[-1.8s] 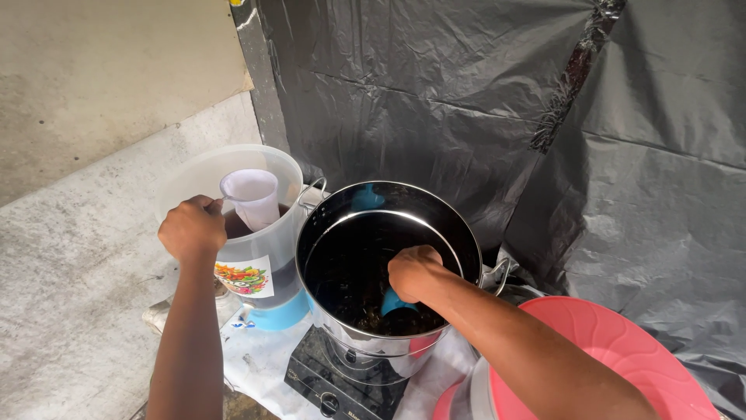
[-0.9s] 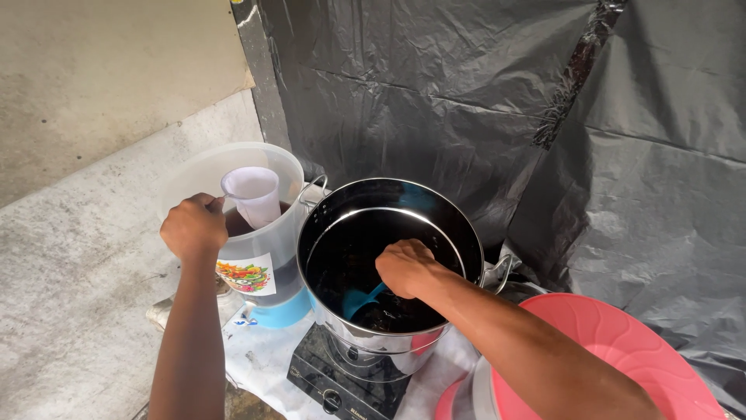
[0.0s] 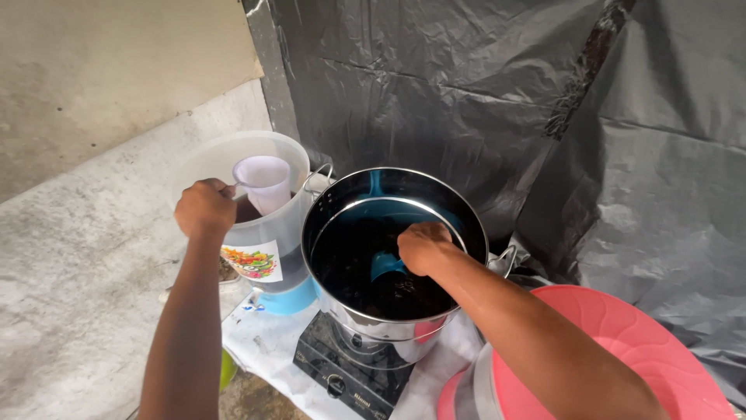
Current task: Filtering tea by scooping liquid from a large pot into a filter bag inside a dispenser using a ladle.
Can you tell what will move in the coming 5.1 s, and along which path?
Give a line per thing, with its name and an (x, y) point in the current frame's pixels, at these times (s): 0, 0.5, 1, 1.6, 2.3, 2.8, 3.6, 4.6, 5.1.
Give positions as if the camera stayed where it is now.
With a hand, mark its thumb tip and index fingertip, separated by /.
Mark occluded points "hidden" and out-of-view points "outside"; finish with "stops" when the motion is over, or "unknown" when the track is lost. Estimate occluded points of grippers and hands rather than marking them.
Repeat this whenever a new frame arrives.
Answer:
blue plastic ladle: (386, 265) (386, 265) (377, 289) (359, 271) (384, 249) (401, 280) (356, 289) (385, 250) (402, 276)
white cloth filter bag with handle: (263, 181) (278, 175) stops
left hand: (227, 190)/(226, 193) (255, 187)/(249, 192) (247, 190)/(243, 194) stops
right hand: (412, 248)/(412, 253) (415, 259)/(413, 264) (407, 267)/(408, 267) (396, 246)/(403, 259) (424, 238)/(422, 254) (425, 261)/(419, 264) (384, 266)/(398, 267) (419, 240)/(418, 249) (420, 250)/(418, 253)

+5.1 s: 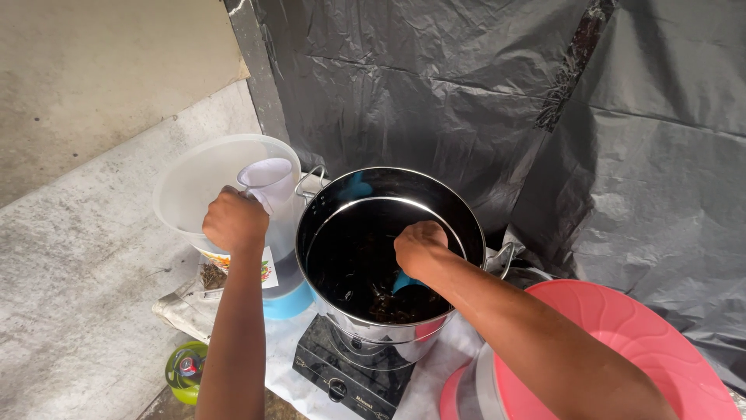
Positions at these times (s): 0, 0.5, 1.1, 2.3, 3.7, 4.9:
blue plastic ladle: (403, 281) (382, 301) (357, 262) (411, 287) (372, 269) (409, 286)
right hand: (420, 255)/(418, 258) (400, 267)/(409, 269) (392, 247)/(400, 255) (436, 266)/(431, 264) (421, 268)/(420, 246) (434, 282)/(427, 276)

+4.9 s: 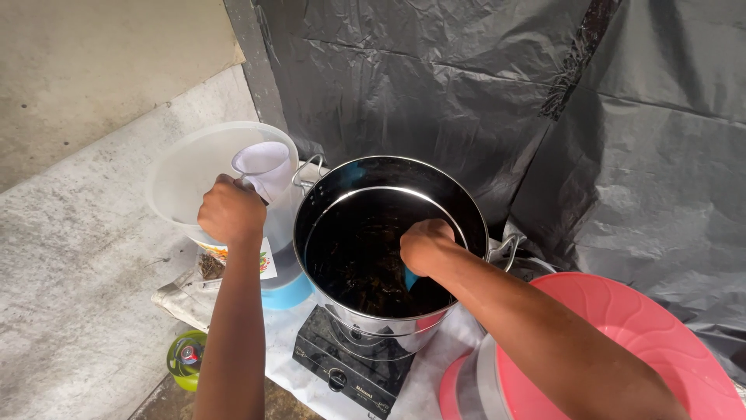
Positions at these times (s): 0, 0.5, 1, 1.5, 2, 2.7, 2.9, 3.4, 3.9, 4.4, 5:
blue plastic ladle: (409, 275) (389, 292) (367, 277) (376, 259) (405, 266) (400, 304) (386, 308) (355, 294) (355, 257) (386, 253) (402, 290)
right hand: (435, 271)/(428, 266) (421, 270)/(419, 274) (405, 255)/(412, 264) (407, 250)/(414, 253) (433, 264)/(431, 262) (440, 271)/(446, 263) (412, 282)/(419, 282) (399, 269)/(407, 275) (402, 264)/(401, 270) (423, 250)/(420, 251) (416, 263)/(418, 264)

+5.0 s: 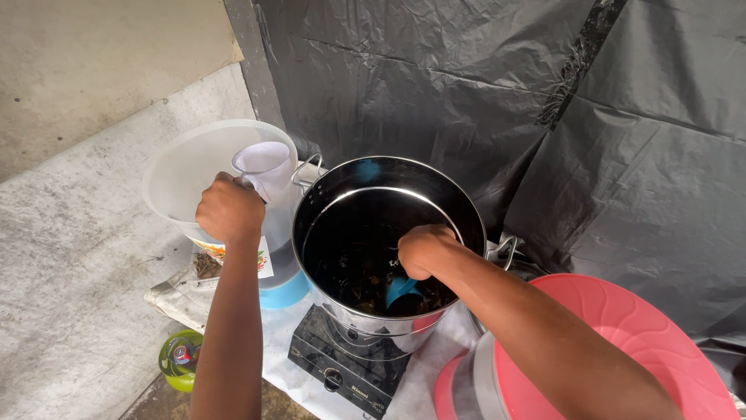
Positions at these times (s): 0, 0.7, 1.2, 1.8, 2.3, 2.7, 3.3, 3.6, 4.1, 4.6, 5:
blue plastic ladle: (401, 291) (346, 285) (363, 249) (401, 265) (393, 295) (366, 294) (352, 260) (369, 248) (405, 264) (404, 291) (375, 295)
right hand: (416, 264)/(418, 265) (393, 260)/(403, 268) (403, 231)/(406, 254) (426, 255)/(426, 260) (431, 268)/(433, 269) (410, 261)/(413, 273) (401, 236)/(401, 255) (410, 226)/(414, 252) (430, 252)/(424, 257) (420, 261)/(422, 266) (403, 266)/(409, 267)

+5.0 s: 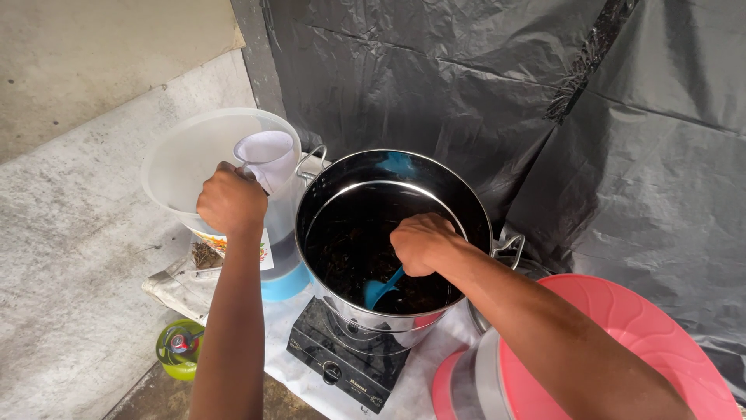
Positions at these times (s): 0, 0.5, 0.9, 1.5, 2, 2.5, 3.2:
blue plastic ladle: (378, 291) (361, 274) (367, 245) (403, 254) (417, 285) (380, 293) (367, 263)
right hand: (407, 262)/(412, 263) (405, 259)/(410, 262) (402, 253)/(408, 253) (440, 251)/(434, 248) (443, 266)/(443, 260) (403, 274)/(409, 262) (424, 262)/(411, 268)

